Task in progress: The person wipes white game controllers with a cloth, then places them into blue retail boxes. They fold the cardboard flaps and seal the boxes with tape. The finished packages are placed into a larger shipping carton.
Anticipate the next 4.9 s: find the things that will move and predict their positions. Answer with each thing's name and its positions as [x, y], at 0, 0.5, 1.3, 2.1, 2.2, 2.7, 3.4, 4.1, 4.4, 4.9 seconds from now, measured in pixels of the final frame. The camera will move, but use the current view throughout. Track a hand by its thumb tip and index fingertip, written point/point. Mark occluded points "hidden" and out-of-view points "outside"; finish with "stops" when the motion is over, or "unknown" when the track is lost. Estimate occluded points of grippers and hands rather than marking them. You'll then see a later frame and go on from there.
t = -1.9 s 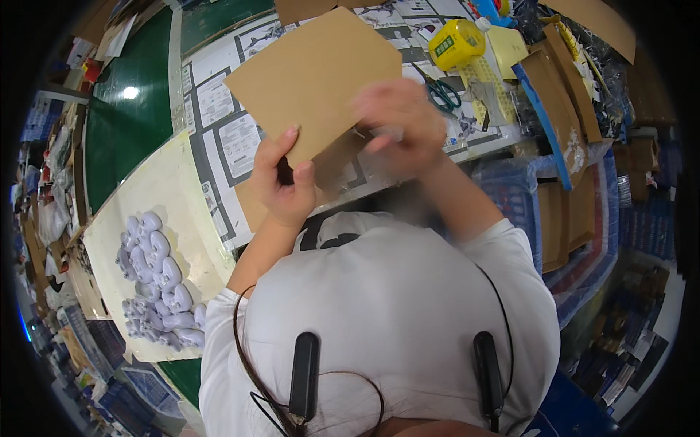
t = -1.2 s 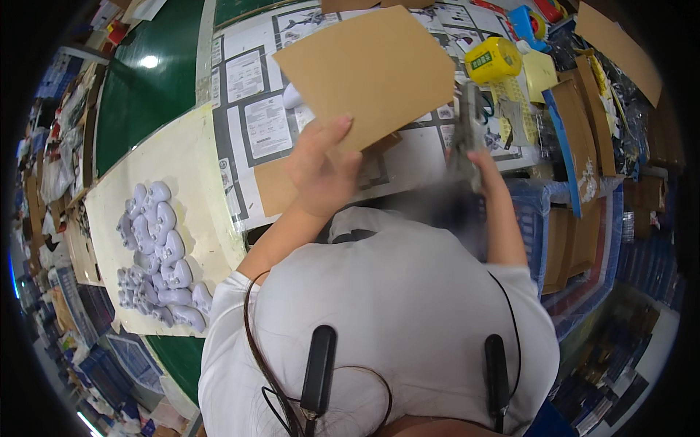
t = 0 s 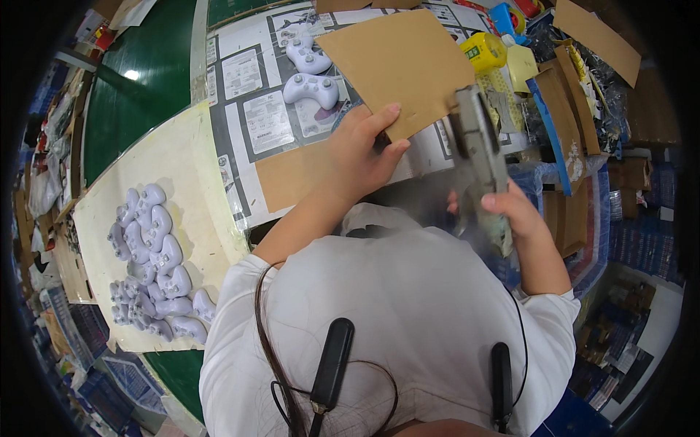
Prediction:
ocean-print cardboard insert with toy whale shark: [396, 70] [380, 57] [360, 71] [321, 130] [357, 143] [323, 125] [311, 127] [313, 126] [317, 131] [270, 156]
metal plier stapler: [479, 164] [484, 150] hidden [437, 124] [436, 118] [466, 132] [463, 165] [459, 166] [437, 125] [441, 127]
left hand: [409, 141]/[395, 107] [371, 113]/[353, 83] [249, 127]/[238, 115] [392, 88]/[395, 66] [394, 71]/[398, 49] [392, 95]/[398, 79] [392, 114]/[411, 93] [388, 110]/[393, 93] [263, 72]/[270, 54] [164, 157]/[153, 135]
right hand: [484, 200]/[459, 184] [482, 163]/[473, 159] [415, 132]/[404, 110] [421, 101]/[421, 73] [433, 117]/[450, 99] [467, 145]/[444, 136] [468, 193]/[445, 187] [457, 180]/[452, 163] [431, 138]/[449, 119] [327, 138]/[323, 130]

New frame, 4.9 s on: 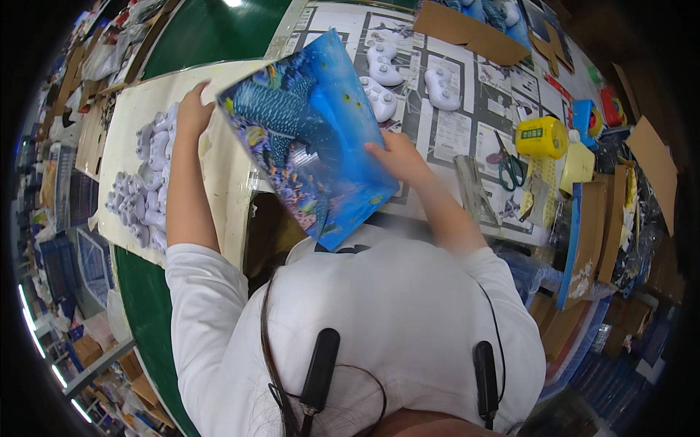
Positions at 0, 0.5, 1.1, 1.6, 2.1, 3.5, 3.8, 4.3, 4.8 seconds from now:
ocean-print cardboard insert with toy whale shark: [308, 137] [312, 156] [332, 163] [325, 164] [317, 157] [324, 137] [324, 137] [334, 153] [329, 158]
white game controller: [378, 99] [371, 91] [342, 86] [343, 110] [335, 106] [347, 100] [347, 100] [349, 95] [337, 102]
small white tie fastener: hidden hidden hidden hidden hidden [415, 142] [404, 130] [382, 92] [355, 83]
left hand: [219, 90]/[219, 67] [360, 136]/[358, 131] [351, 77]/[306, 62] [342, 90]/[321, 84] [320, 90]/[313, 81] [410, 135]/[406, 139] [398, 121]/[393, 123] [359, 87]/[345, 80] [342, 90]/[332, 77]
right hand: [365, 146]/[366, 137] [377, 108]/[395, 94] [563, 185]/[576, 187] [574, 270]/[576, 273] [577, 272]/[579, 278] [414, 150]/[406, 143] [404, 136]/[394, 127] [383, 97]/[379, 95] [361, 83]/[357, 82]

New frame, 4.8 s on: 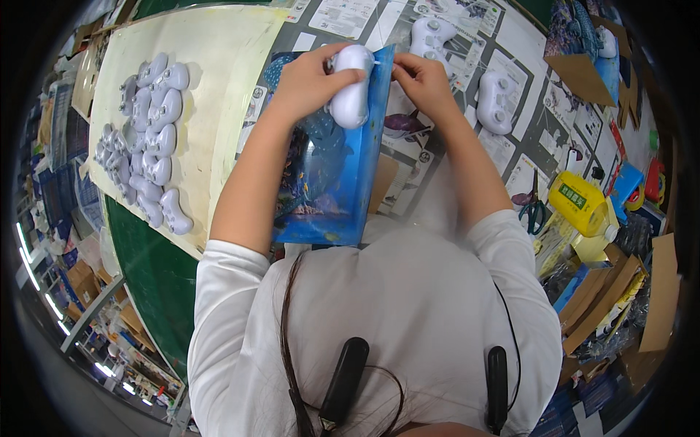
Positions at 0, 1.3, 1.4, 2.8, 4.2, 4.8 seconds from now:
ocean-print cardboard insert with toy whale shark: [328, 153] [321, 151] [321, 153] [322, 155] [321, 153] [313, 136]
white game controller: [351, 86] [349, 86] [349, 88] [353, 86] [347, 77] [333, 71]
left hand: [359, 77]/[350, 50] [367, 78]/[351, 48] [369, 81]/[351, 48] [369, 87]/[349, 49] [356, 57]/[339, 39] [353, 29]/[340, 3]
right hand: [389, 67]/[385, 62] [382, 64]/[379, 63] [381, 64]/[378, 64] [371, 55]/[371, 60] [386, 155]/[386, 122] [535, 329]/[535, 330]

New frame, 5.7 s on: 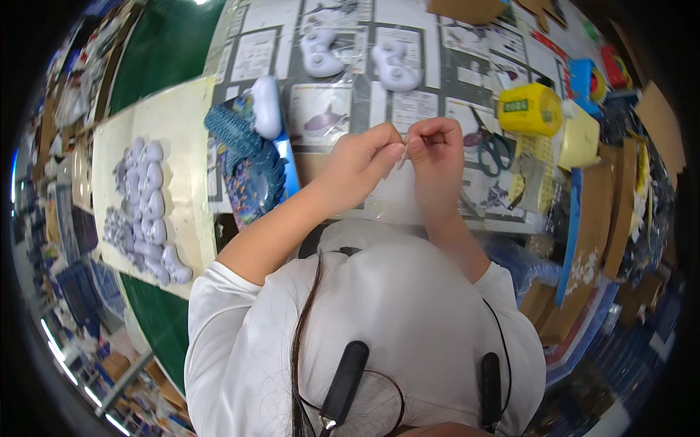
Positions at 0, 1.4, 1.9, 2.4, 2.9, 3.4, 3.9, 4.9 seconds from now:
small white tie fastener: [402, 155] [287, 131] [290, 127] [293, 128] [296, 129] hidden hidden hidden
left hand: [398, 149]/[396, 156] [272, 96]/[258, 87] [285, 107]/[257, 85] [286, 108]/[260, 87] [286, 109]/[258, 88] [286, 108]/[260, 87] [287, 105]/[261, 84] [284, 101]/[254, 81]
right hand: [405, 144]/[417, 126] [292, 129]/[292, 128] [288, 128]/[292, 134] [290, 126]/[292, 122] [294, 136]/[292, 139] [295, 133]/[295, 128] [295, 132]/[298, 138] [292, 121]/[286, 123]

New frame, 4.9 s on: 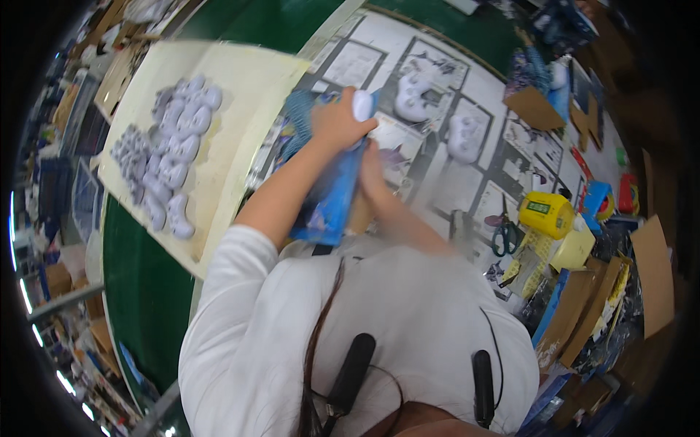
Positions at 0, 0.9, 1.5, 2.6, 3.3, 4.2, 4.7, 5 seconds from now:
ocean-print cardboard insert with toy whale shark: [326, 169] [511, 43] [495, 59] [501, 123] stops
white game controller: [362, 109] [528, 37] [522, 47] hidden hidden hidden hidden hidden
white game controller with gray back: [179, 216] [179, 216] [179, 216] [320, 176] [407, 208] [416, 218] [386, 196] [372, 188]
gray cloth: hidden hidden hidden hidden [516, 265] [471, 236] [455, 200] [400, 177]
left hand: [371, 122]/[351, 90] [389, 64]/[396, 29] [232, 219]/[227, 210] [303, 149]/[346, 162] [393, 154]/[431, 185] [421, 179]/[450, 199] [377, 148]/[414, 174] [368, 144]/[410, 170]
right hand: [362, 140]/[353, 139] [530, 75]/[531, 72] [491, 62]/[498, 58] [507, 239]/[508, 240] [530, 246]/[539, 253] [477, 218]/[465, 217] [469, 193]/[469, 178] [380, 217]/[379, 197]

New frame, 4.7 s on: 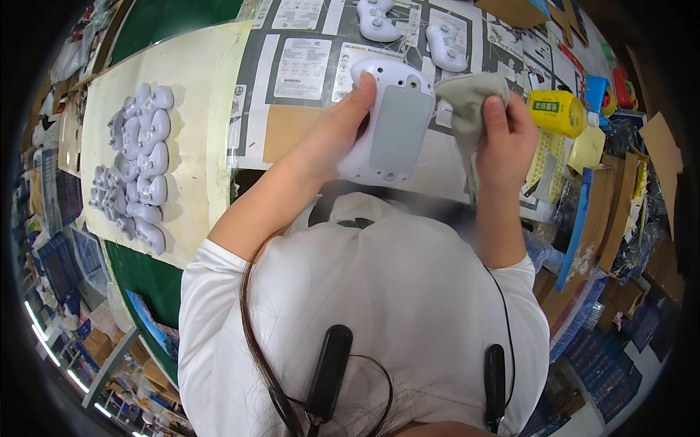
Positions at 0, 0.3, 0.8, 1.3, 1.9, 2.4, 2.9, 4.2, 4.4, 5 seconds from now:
white game controller with gray back: [389, 122] [369, 118] [375, 128] [369, 120] [346, 95] [212, 103] [114, 167] [143, 148] [151, 152] [344, 96]
gray cloth: [470, 109] [399, 96] [433, 105] [406, 85] [396, 104] [277, 83] [178, 86] [155, 119] [205, 90] [608, 167]
left hand: [360, 68]/[413, 90] [348, 67]/[407, 87] [342, 72]/[398, 91] [335, 60]/[394, 74] [324, 82]/[346, 57] [214, 129]/[214, 80] [112, 191]/[113, 141] [112, 159]/[148, 100] [109, 155]/[156, 95] [300, 50]/[365, 54]
right hand: [486, 97]/[478, 81] [388, 149]/[381, 125] [457, 123]/[439, 109] [401, 148]/[395, 125] [380, 149]/[381, 131] [263, 192]/[257, 107] [181, 176]/[192, 119] [161, 168]/[155, 117] [200, 79]/[197, 73] [608, 180]/[606, 173]

